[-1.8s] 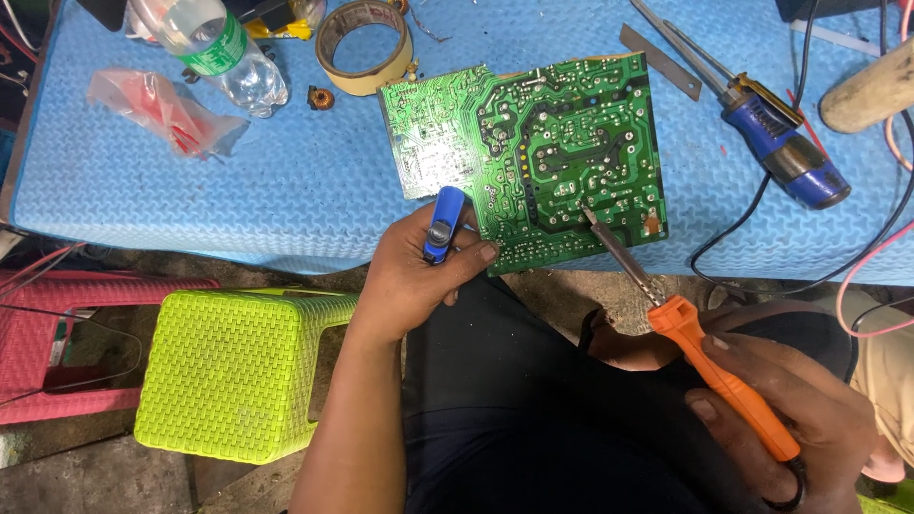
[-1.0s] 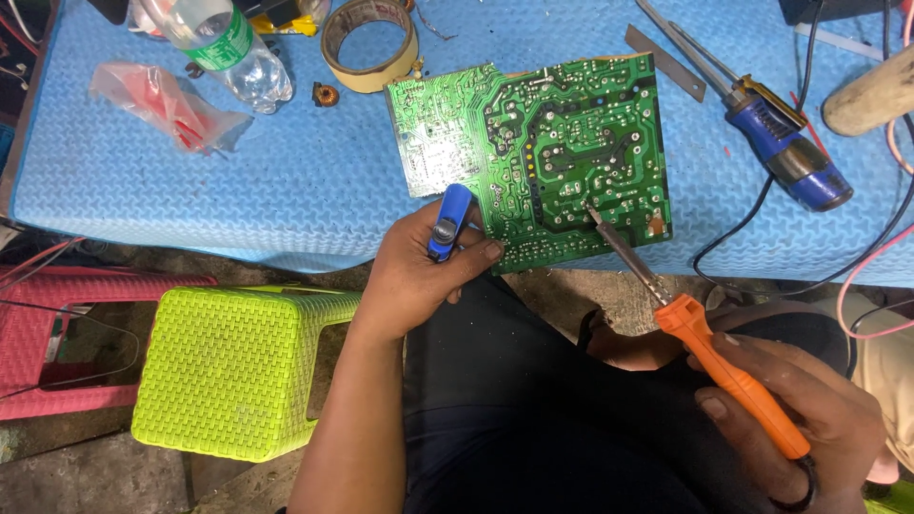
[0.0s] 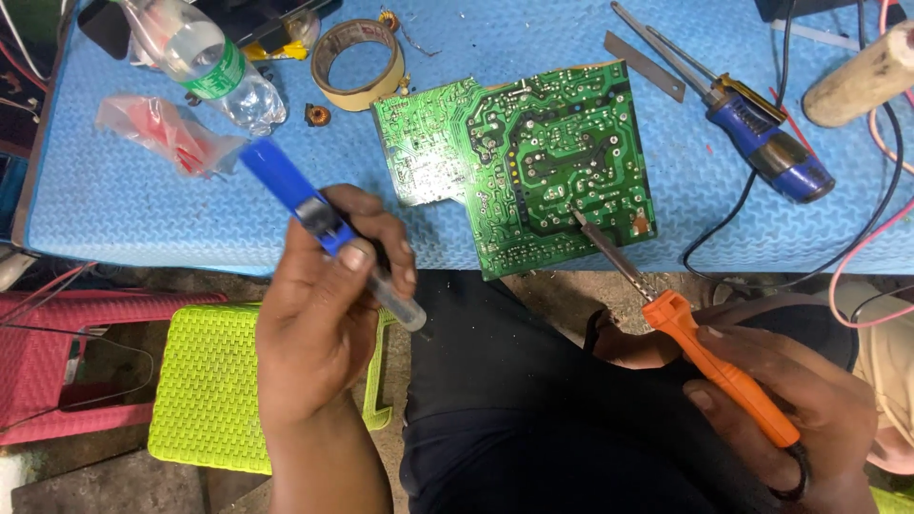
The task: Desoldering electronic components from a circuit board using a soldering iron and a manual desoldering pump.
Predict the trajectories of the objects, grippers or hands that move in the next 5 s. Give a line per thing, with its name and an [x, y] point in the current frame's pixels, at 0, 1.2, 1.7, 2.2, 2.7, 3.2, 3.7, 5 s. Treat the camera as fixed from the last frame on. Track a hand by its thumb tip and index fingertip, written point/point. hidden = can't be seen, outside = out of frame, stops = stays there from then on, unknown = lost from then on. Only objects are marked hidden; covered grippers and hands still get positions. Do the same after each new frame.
orange soldering iron: [678, 323] [675, 321] [672, 321] [671, 319] [674, 321] [682, 316] [778, 295] [738, 331]
blue desoldering pump: [337, 238] [445, 140] [452, 145] [459, 156] [566, 186] [567, 125] [352, 216] [378, 172]
left hand: [365, 248]/[375, 207] [463, 122]/[475, 119] [470, 129]/[487, 120] [481, 141]/[494, 126] [610, 179]/[610, 148] [618, 119]/[615, 83] [276, 227]/[382, 247] [433, 171]/[407, 163]
right hand: [695, 384]/[701, 334] [691, 392]/[698, 339] [691, 388]/[698, 337] [689, 388]/[699, 339] [691, 389]/[701, 340] [708, 384]/[709, 336] [807, 368]/[817, 310] [787, 406]/[790, 338]

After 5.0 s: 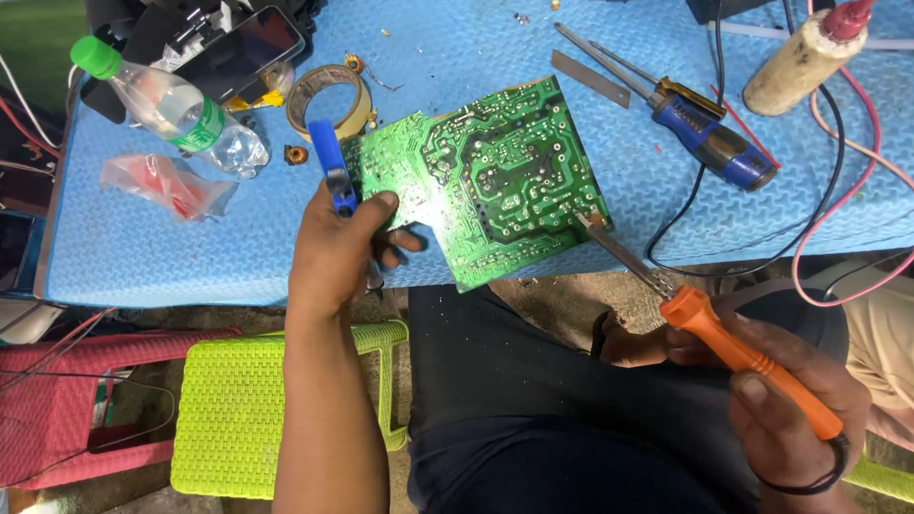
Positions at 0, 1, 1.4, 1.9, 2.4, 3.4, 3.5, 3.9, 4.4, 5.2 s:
green circuit board: [481, 178] [468, 194] stops
orange soldering iron: [695, 317] [657, 312] [648, 314] [647, 312] [658, 313] [728, 279] [724, 279] [662, 295] [655, 291] [655, 291]
blue desoldering pump: [344, 200] [340, 245] stops
left hand: [393, 195]/[372, 190] [390, 227]/[360, 193] [387, 219]/[356, 189] stops
right hand: [745, 385]/[744, 319] [709, 370]/[692, 317] [684, 375]/[680, 317] [678, 374]/[676, 315] [682, 380]/[691, 335] [755, 388]/[767, 338] [765, 400]/[770, 340] [713, 363]/[726, 311] [694, 350]/[702, 321] [692, 352]/[703, 318]

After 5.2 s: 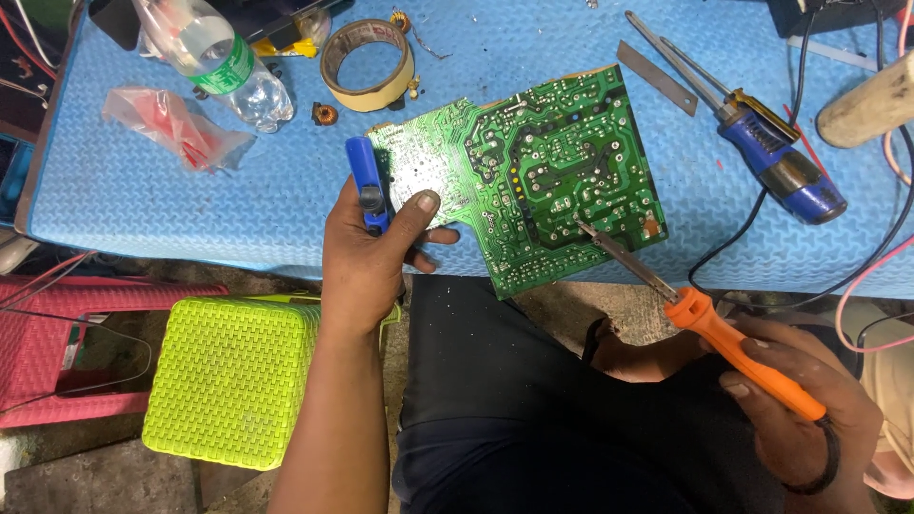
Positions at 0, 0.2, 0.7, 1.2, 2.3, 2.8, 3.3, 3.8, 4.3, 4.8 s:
green circuit board: [518, 180] [518, 180] [518, 179] [518, 180] [534, 160] stops
blue desoldering pump: [376, 218] [375, 218] [374, 216] [375, 217] [387, 161] stops
left hand: [430, 200]/[405, 181] [430, 200]/[404, 182] [431, 199]/[405, 172] [430, 200]/[406, 181] [436, 150]/[419, 114] [437, 151]/[425, 126] [437, 149]/[426, 141] stops
right hand: [725, 381]/[742, 349] [720, 381]/[736, 351] [709, 386]/[727, 356] [713, 381]/[734, 351] [717, 376]/[732, 337] [726, 377]/[734, 338] [743, 377]/[741, 336] [748, 363]/[753, 319] [744, 360]/[750, 323] [740, 365]/[745, 327]

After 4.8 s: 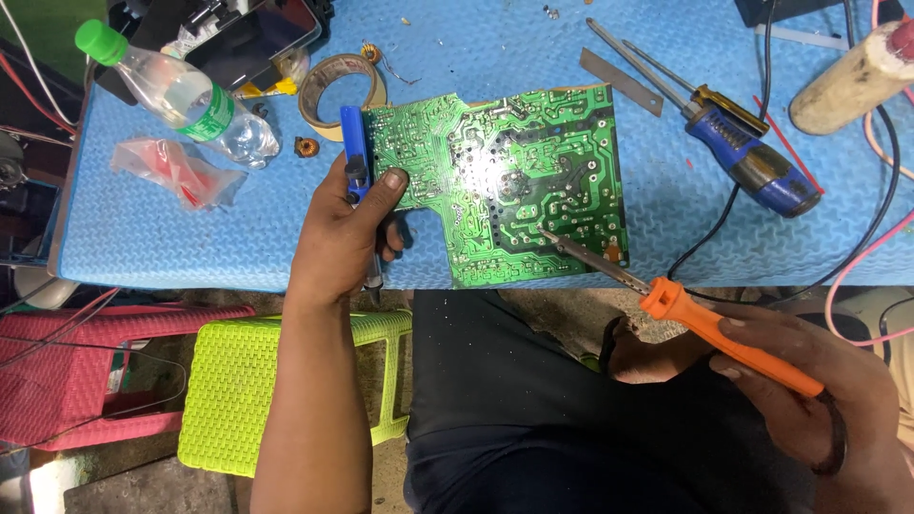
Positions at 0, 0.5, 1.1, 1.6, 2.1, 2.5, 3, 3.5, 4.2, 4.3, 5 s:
orange soldering iron: [670, 304] [673, 304] [677, 303] [719, 309] [722, 290] [732, 292] [695, 288] [692, 286] [695, 288] stops
blue desoldering pump: [360, 193] [360, 193] [362, 191] [360, 192] [356, 198] [355, 201] [350, 211] stops
left hand: [399, 175]/[393, 170] [400, 174]/[391, 175] [401, 175]/[397, 163] [411, 183]/[387, 171] [415, 195]/[389, 161] [417, 199]/[387, 170] [411, 213]/[388, 174] [417, 223]/[388, 177] stops
right hand: [722, 367]/[724, 328] [724, 368]/[730, 329] [727, 371]/[737, 328] [777, 397]/[786, 328] [775, 379]/[756, 328] [793, 391]/[775, 295] [773, 353]/[721, 293] [786, 341]/[722, 293] [750, 359]/[743, 297] [754, 349]/[737, 291] [776, 342]/[745, 293]

